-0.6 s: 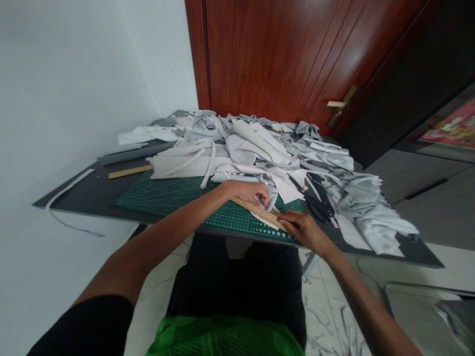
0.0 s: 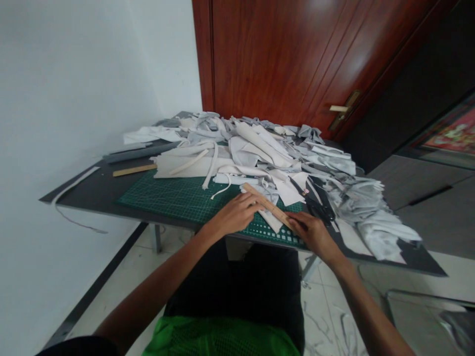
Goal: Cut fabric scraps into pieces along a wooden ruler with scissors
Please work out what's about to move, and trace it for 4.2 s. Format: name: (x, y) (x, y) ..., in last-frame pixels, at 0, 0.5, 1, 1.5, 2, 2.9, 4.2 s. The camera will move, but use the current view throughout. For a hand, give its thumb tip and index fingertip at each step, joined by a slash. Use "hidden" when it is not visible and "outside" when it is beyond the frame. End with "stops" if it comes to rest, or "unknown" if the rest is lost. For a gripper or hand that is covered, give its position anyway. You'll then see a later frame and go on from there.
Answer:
wide wooden ruler: (276, 212) (276, 213) (269, 217) (262, 220) (255, 218) (256, 221) (255, 222)
small white and grey fabric scrap: (266, 206) (263, 207) (257, 202) (257, 201) stops
left hand: (254, 211)/(263, 211) (260, 222)/(259, 223) (248, 221)/(251, 219) (246, 219)/(251, 220) (249, 220)/(254, 218) (249, 219)/(258, 219) (251, 220)/(254, 220)
right hand: (289, 221)/(283, 216) (286, 221)/(280, 216) (282, 226)/(275, 220) (276, 231)/(269, 226) (266, 227)/(259, 223) (260, 215)/(255, 215) (261, 212)/(257, 215)

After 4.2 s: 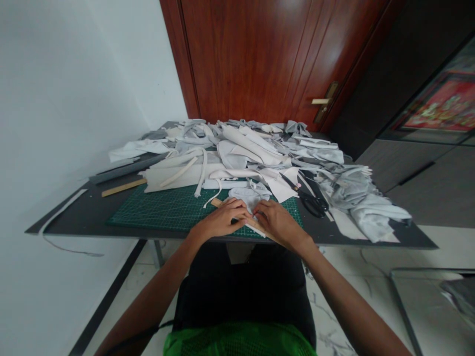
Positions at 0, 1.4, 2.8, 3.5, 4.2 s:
left hand: (248, 222)/(251, 221) (247, 215)/(248, 217) (247, 216)/(249, 219) (245, 214)/(249, 220) (242, 211)/(248, 212)
right hand: (257, 213)/(253, 216) (258, 216)/(254, 218) (262, 227)/(259, 216) (270, 244)/(266, 235) (272, 245)/(268, 236)

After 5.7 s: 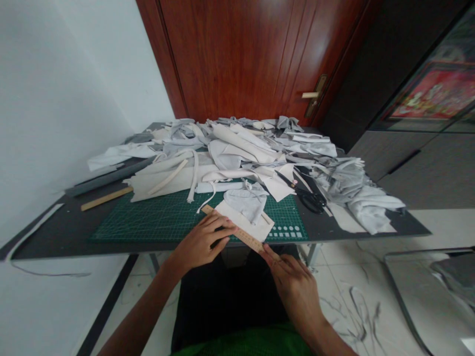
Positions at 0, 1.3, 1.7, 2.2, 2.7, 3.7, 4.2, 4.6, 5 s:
large black scissors: (308, 195) (310, 198) (313, 195) (322, 193) (358, 237) (317, 274) (307, 270) (309, 275) (307, 275)
left hand: (227, 240)/(239, 231) (220, 240)/(235, 230) (221, 240)/(235, 230) (221, 240)/(236, 230) (219, 242)/(236, 229) (217, 244)/(236, 229) stops
right hand: (277, 268)/(259, 252) (314, 204)/(312, 201) (314, 202)/(322, 197) (336, 199)/(348, 201) (366, 263)/(357, 263) (337, 297)/(335, 296) (323, 293)/(323, 290) (322, 292)/(325, 298) (318, 288)/(333, 303)

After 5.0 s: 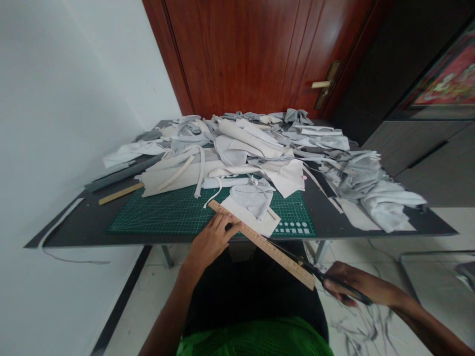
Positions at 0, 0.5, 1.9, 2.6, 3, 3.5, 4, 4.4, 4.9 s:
right hand: (326, 284)/(341, 300) (323, 282)/(341, 298) (323, 284)/(337, 298) (326, 284)/(344, 304) (319, 281)/(342, 298) (324, 280)/(347, 298) (325, 281)/(348, 297) (320, 281)/(342, 298) (315, 274)/(342, 296)

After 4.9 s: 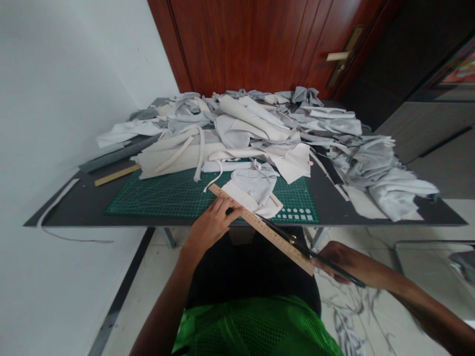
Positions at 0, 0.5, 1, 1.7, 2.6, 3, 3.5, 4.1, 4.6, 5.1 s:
wide wooden ruler: (256, 222) (256, 223) (257, 223) (256, 223) (251, 233) (279, 220) (257, 227) (273, 223) (256, 230) (254, 227)
left hand: (225, 224)/(243, 210) (226, 225)/(243, 210) (226, 225)/(243, 210) (245, 228)/(243, 210) (239, 217)/(246, 216) (249, 191)/(260, 195) (240, 204)/(245, 210) (246, 198)/(255, 202) (235, 207)/(242, 211) (231, 214)/(242, 213)

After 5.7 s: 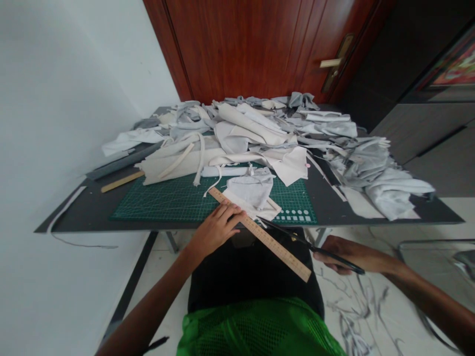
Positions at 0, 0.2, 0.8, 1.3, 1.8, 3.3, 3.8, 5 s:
wide wooden ruler: (254, 228) (255, 229) (254, 230) (253, 229) (249, 234) (251, 240) (249, 245) (250, 236)
large black scissors: (309, 246) (308, 249) (302, 250) (297, 249) (298, 249) (295, 253) (288, 252) (285, 253)
left hand: (239, 228)/(245, 215) (241, 228)/(245, 215) (245, 229)/(245, 216) (246, 229)/(243, 216) (237, 225)/(240, 219) (246, 217)/(245, 219) (246, 220)/(247, 220) (236, 209)/(237, 211)
right hand: (315, 258)/(339, 271) (312, 260)/(334, 272) (307, 260)/(327, 279) (300, 258)/(320, 275) (302, 260)/(322, 279) (298, 261)/(312, 281) (291, 262)/(304, 285) (294, 269)/(302, 286)

